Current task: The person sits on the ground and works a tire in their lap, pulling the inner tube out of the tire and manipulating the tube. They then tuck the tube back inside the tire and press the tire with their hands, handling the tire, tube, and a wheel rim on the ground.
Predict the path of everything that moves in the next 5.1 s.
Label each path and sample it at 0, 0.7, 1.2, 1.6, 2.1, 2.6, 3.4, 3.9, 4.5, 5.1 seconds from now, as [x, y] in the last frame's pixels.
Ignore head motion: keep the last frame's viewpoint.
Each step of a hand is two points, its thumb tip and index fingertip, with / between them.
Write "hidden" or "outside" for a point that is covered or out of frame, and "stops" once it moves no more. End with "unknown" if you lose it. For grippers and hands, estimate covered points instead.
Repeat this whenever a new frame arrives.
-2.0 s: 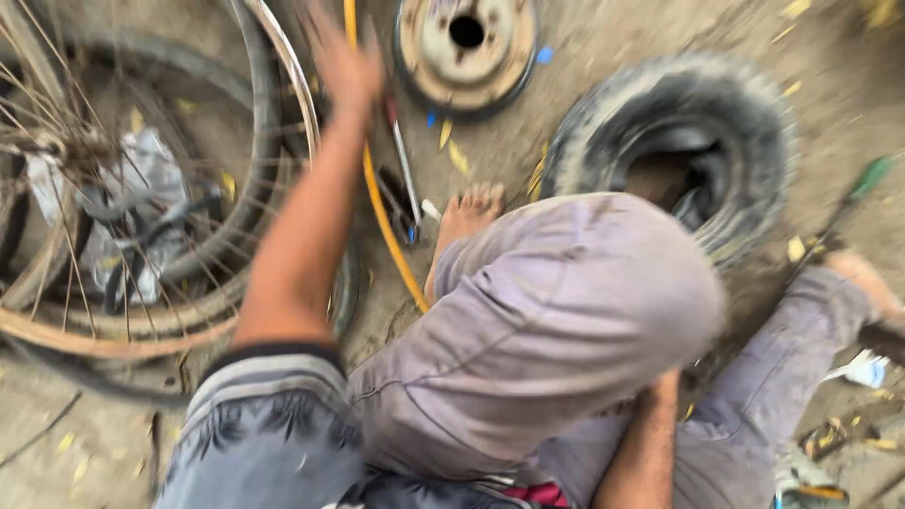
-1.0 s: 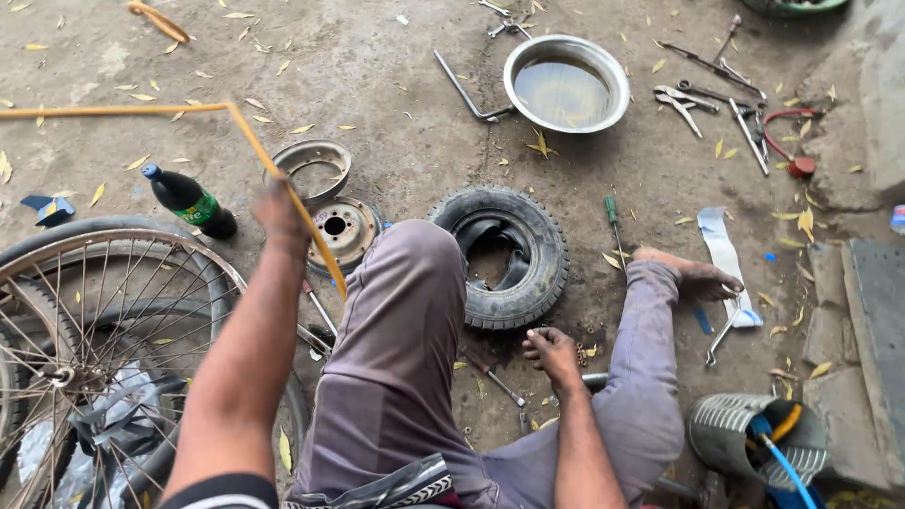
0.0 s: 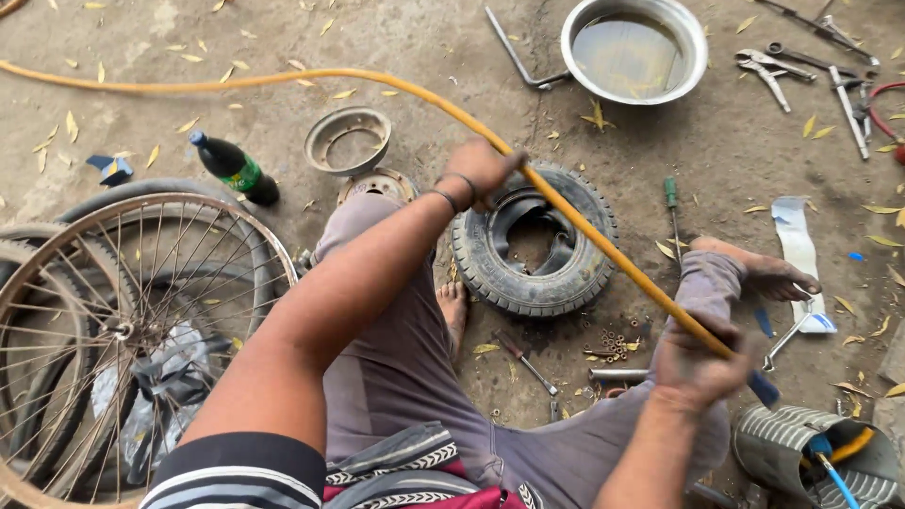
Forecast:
yellow air hose with blue nozzle: [474, 124] [458, 327] [484, 310] [451, 344] [440, 344] [454, 362] [431, 319] [431, 335] stops
small black tire with inner tube: [534, 239] [534, 239] [534, 239] [534, 239] [534, 239] [533, 251] [520, 263] stops
left hand: [514, 160]/[497, 167] [487, 315]/[491, 311] [528, 347]/[534, 339] [522, 420]/[528, 412] [521, 289]/[533, 283] [535, 277]/[526, 280] [516, 297]/[514, 295] [520, 295]/[520, 284] [525, 295]/[531, 283] [523, 295]/[527, 285]
right hand: [760, 348]/[734, 338] [793, 385]/[761, 370] [830, 418]/[805, 422] [664, 300]/[674, 288] [573, 298]/[593, 288] [575, 300]/[588, 301] [560, 277]/[564, 280] [533, 287]/[536, 291] [528, 293]/[535, 303] [527, 296]/[533, 305]

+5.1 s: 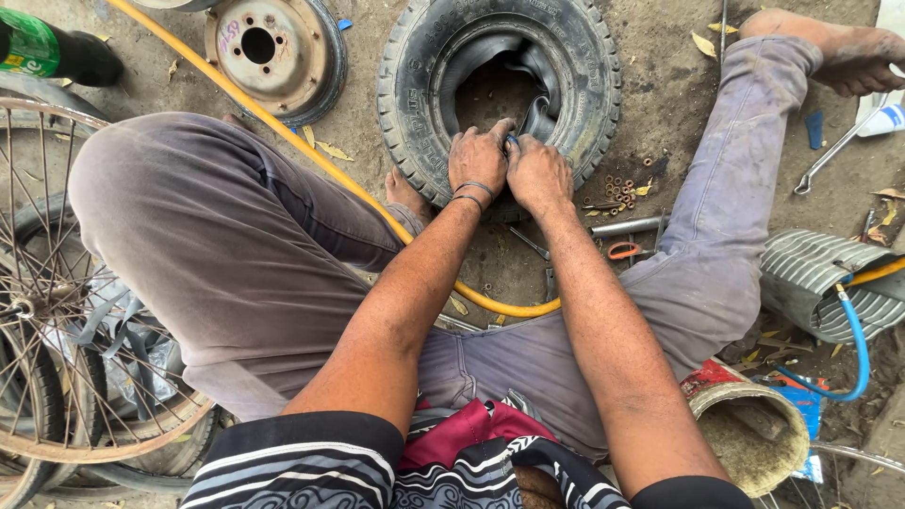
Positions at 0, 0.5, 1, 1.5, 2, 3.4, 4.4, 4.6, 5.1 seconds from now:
yellow air hose with blue nozzle: [396, 226] [395, 226] [394, 225] [392, 224] [388, 221] [294, 122] stops
small black tire with inner tube: [498, 93] [497, 94] [498, 93] [498, 91] [505, 94] [536, 59] [604, 65] [597, 77] [598, 60]
left hand: [505, 140]/[510, 122] [506, 142]/[508, 128] [507, 146]/[509, 133] [504, 146]/[506, 132] [500, 147]/[498, 129] [569, 35]/[534, 12] [536, 62]/[540, 88] [528, 61]/[536, 91] [521, 44]/[546, 75]
right hand: [510, 144]/[520, 152] [511, 145]/[520, 152] [513, 150]/[520, 153] [511, 149]/[518, 153] [510, 146]/[516, 145] [614, 105]/[566, 54] [649, 118]/[596, 84] [647, 109]/[590, 80] [648, 101]/[581, 70]

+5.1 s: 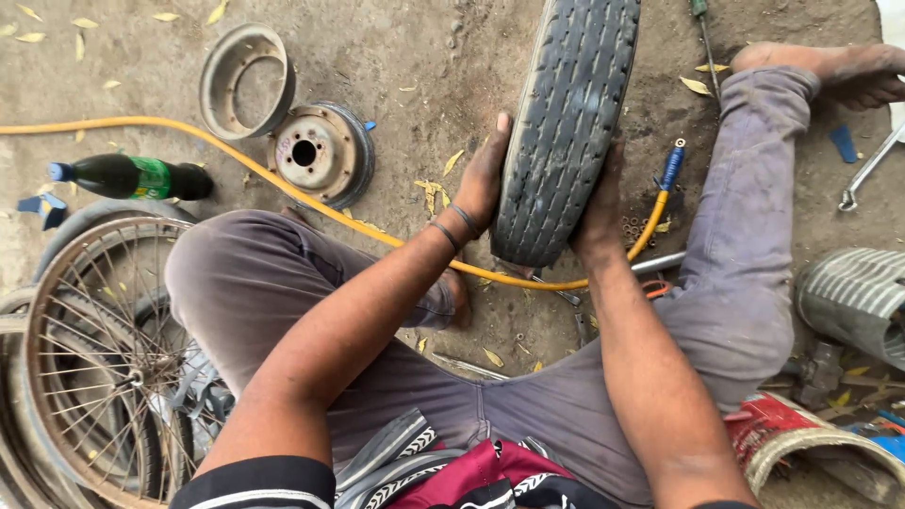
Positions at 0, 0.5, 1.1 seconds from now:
small black tire with inner tube: [566, 124] [578, 135] [579, 151]
left hand: [504, 120]/[539, 139] [517, 130]/[540, 151] [533, 119]/[558, 151]
right hand: [628, 149]/[567, 131] [635, 156]/[588, 133] [654, 145]/[601, 125]

